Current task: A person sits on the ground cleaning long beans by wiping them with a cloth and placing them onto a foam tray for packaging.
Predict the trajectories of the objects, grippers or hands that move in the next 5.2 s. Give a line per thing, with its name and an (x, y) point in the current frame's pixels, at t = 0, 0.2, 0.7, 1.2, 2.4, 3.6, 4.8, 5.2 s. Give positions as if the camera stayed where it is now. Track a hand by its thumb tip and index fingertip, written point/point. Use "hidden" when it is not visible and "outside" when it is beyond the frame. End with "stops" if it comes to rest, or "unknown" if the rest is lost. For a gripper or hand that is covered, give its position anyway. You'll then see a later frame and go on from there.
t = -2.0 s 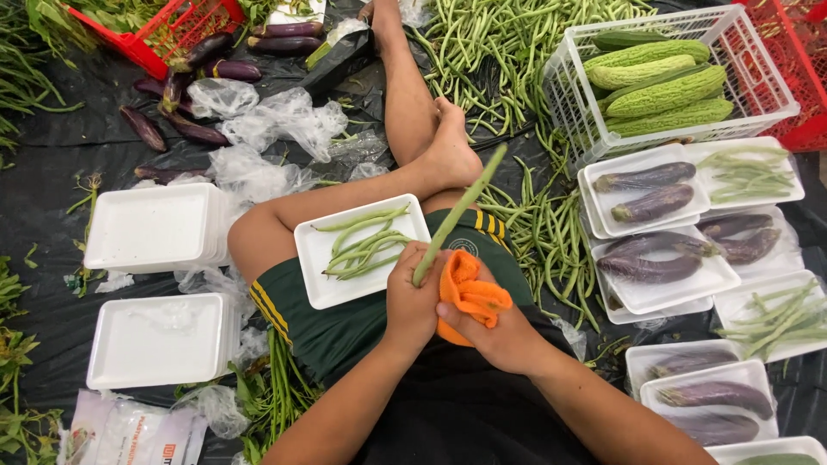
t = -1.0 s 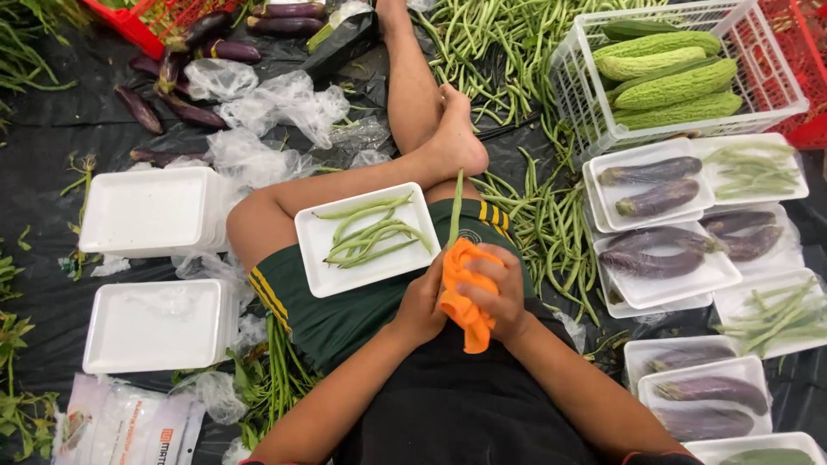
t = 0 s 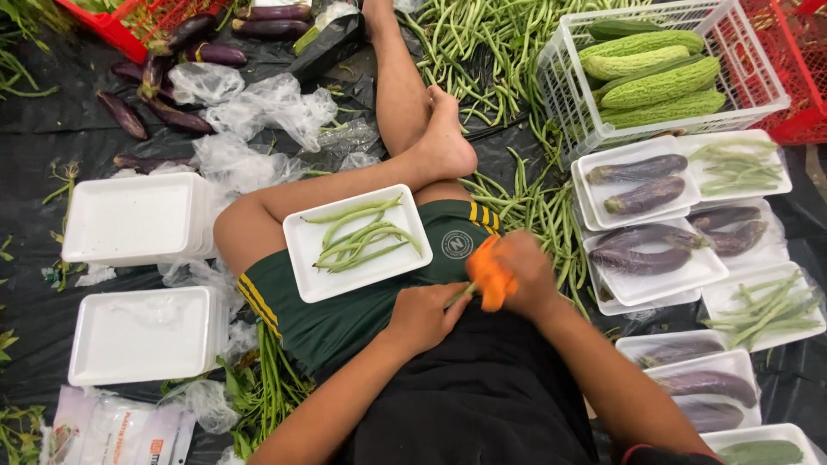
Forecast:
orange cloth: (490, 273) (500, 263) (581, 221) (509, 229) (476, 281) (476, 296) (485, 261) (487, 239)
light green long bean: (463, 294) (474, 276) (484, 261) (474, 245) (447, 295) (480, 275) (464, 277) (469, 269)
left hand: (468, 297)/(464, 289) (460, 283)/(455, 293) (453, 273)/(437, 302) (452, 272)/(443, 279) (446, 269)/(461, 293) (462, 288)/(450, 307) (462, 281)/(449, 309) (458, 281)/(447, 307)
right hand: (484, 259)/(495, 252) (481, 262)/(501, 250) (567, 209)/(583, 223) (496, 224)/(514, 225) (459, 291)/(463, 263) (458, 308)/(460, 284) (470, 267)/(479, 246) (471, 243)/(481, 226)

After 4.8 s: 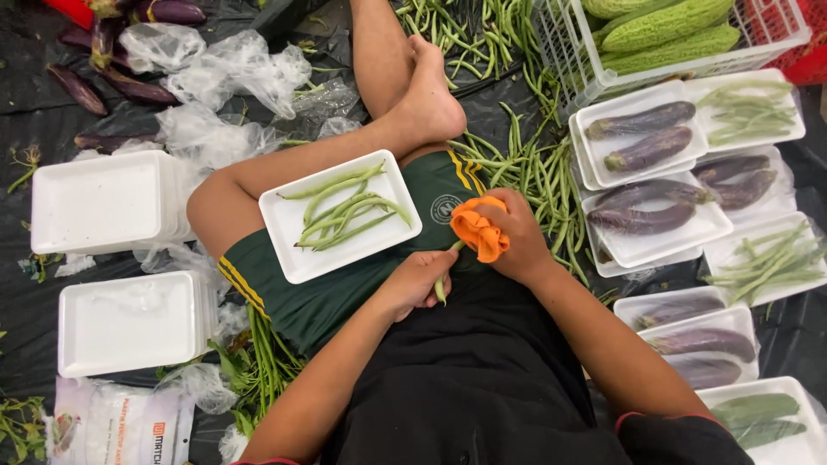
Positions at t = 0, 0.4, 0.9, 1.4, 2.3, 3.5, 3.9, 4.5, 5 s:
orange cloth: (479, 229) (481, 206) (550, 187) (512, 225) (473, 218) (491, 216) stops
light green long bean: (457, 247) (463, 238) (462, 227) (458, 225) (457, 249) (468, 245) stops
left hand: (456, 251)/(443, 281) (452, 251)/(440, 279) (446, 244)/(438, 272) (443, 239)/(435, 266) (454, 261)/(451, 288) (430, 35)/(443, 49) (435, 40)/(459, 53) (429, 40)/(444, 53) (432, 40)/(453, 55)
right hand: (464, 235)/(472, 213) (464, 211)/(475, 192) (519, 190)/(548, 183) (499, 257)/(516, 221) (463, 221)/(472, 210) (477, 220)/(487, 205) stops

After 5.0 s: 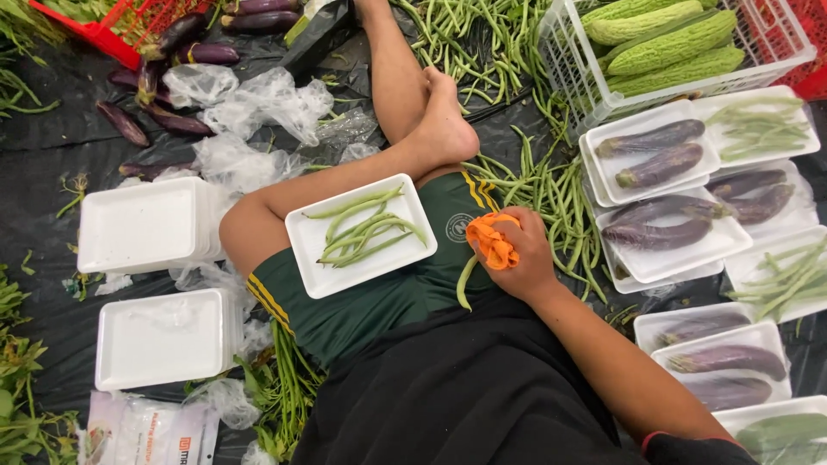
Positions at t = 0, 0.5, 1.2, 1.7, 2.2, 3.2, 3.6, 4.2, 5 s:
orange cloth: (494, 240) (494, 238) (499, 239) (483, 251) (495, 238) (466, 260) (510, 211) (508, 264) (564, 165)
light green long bean: (469, 265) (469, 263) (474, 264) (466, 280) (474, 270) (449, 276) (473, 255) (468, 255) (439, 225)
left hand: (430, 74)/(450, 87) (432, 75)/(451, 86) (433, 68)/(440, 88) (476, 310)/(463, 268) (461, 299)/(457, 284) (451, 283)/(448, 273) (451, 287)/(452, 272) (451, 278)/(455, 269) (421, 263)/(429, 245)
right hand: (475, 243)/(489, 229) (476, 244)/(491, 228) (477, 240)/(497, 238) (460, 247)/(490, 258) (481, 230)/(500, 238) (448, 268)/(467, 254) (497, 200)/(524, 222) (481, 262)/(489, 253) (547, 152)/(571, 151)

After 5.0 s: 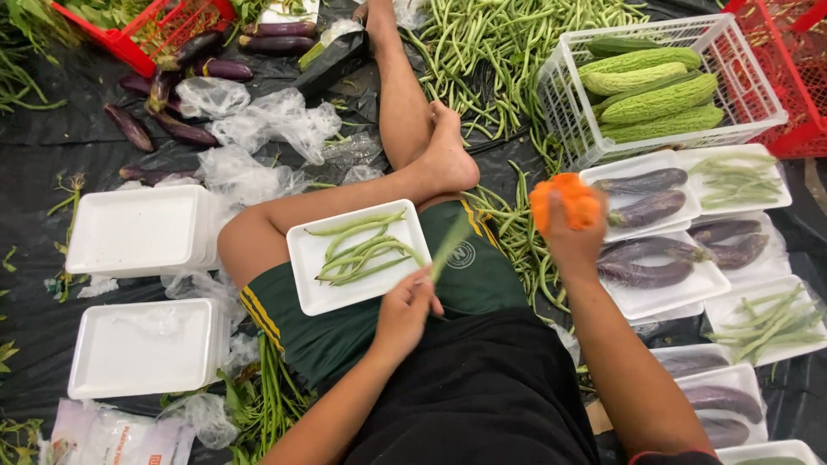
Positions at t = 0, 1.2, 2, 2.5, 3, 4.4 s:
orange cloth: (566, 203) (497, 279) (456, 323) (494, 304) (478, 321) (543, 280)
light green long bean: (446, 252) (473, 285) (394, 246) (354, 242) (409, 239) (411, 256)
left hand: (427, 287)/(435, 271) (467, 299)/(476, 285) (381, 241)/(404, 241) (336, 233)/(370, 237) (400, 239)/(426, 258) (388, 229)/(426, 255)
right hand: (550, 189)/(572, 191) (472, 288)/(497, 268) (437, 340)/(456, 327) (480, 317)/(489, 300) (459, 331)/(485, 317) (520, 289)/(532, 270)

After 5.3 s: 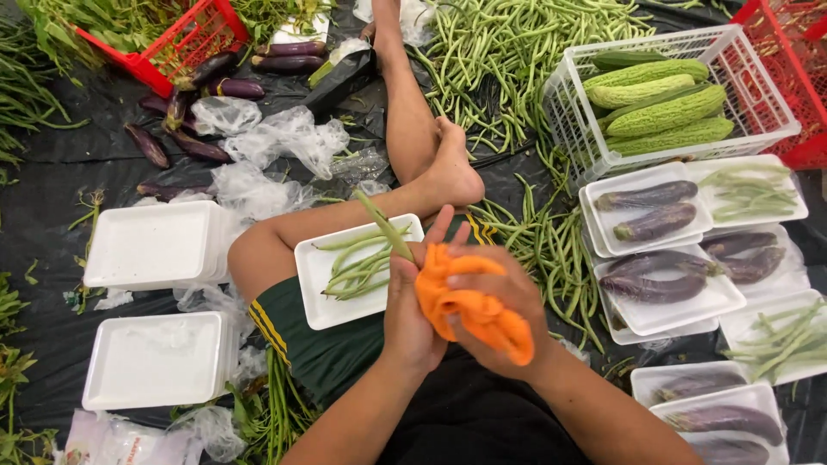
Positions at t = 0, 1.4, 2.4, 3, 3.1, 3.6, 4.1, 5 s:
orange cloth: (470, 300) (534, 284) (498, 314) (521, 302) (528, 298) (524, 297) (549, 302) (542, 279)
light green long bean: (398, 243) (420, 270) (439, 236) (385, 232) (388, 236) (388, 243) (381, 243) (373, 247)
left hand: (396, 262)/(430, 276) (426, 259)/(462, 239) (439, 255)/(480, 238) (379, 243)/(370, 237) (380, 248)/(374, 240) (381, 247)/(388, 243) (384, 256)/(384, 247) (352, 290)/(360, 286)
right hand: (444, 318)/(450, 283) (531, 286)/(534, 275) (474, 326)/(475, 295) (516, 284)/(521, 304) (527, 287)/(518, 280) (525, 292)/(514, 282) (538, 306)/(543, 299) (537, 275)/(553, 279)

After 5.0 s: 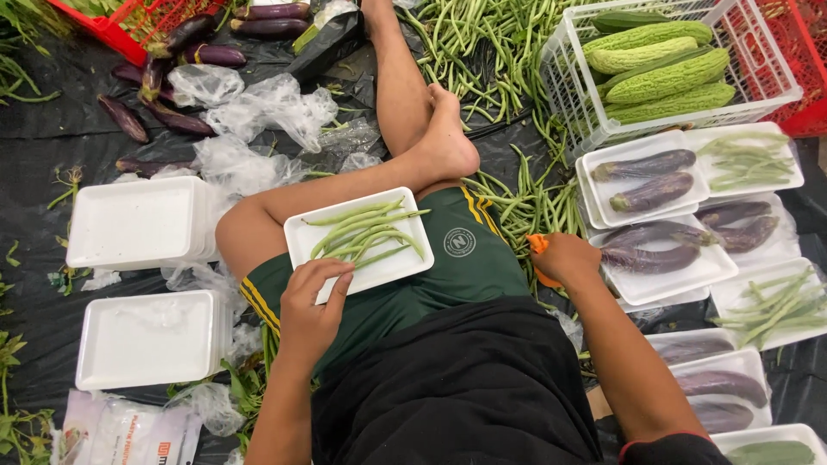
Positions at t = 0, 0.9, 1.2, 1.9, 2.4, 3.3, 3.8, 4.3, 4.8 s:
orange cloth: (540, 256) (538, 248) (536, 244) (579, 269) (494, 329) (490, 292) (552, 244) (481, 267) (532, 239)
dark green long bean: hidden hidden hidden (597, 207) (440, 261) (475, 275) (491, 281) (460, 285) (475, 267)
left hand: (346, 271)/(355, 267) (386, 309)/(391, 299) (386, 309)/(391, 299) (380, 291)/(389, 287) (480, 296)/(483, 297) (463, 306)/(459, 316) (462, 300)/(461, 317) (450, 282)/(458, 311) (444, 279)/(456, 307)
right hand: (535, 252)/(551, 256) (533, 243)/(552, 244) (533, 238)/(548, 239) (572, 253)/(583, 253) (470, 329)/(478, 315) (479, 294)/(483, 277) (554, 231)/(554, 235) (471, 258)/(482, 252) (520, 233)/(537, 224)

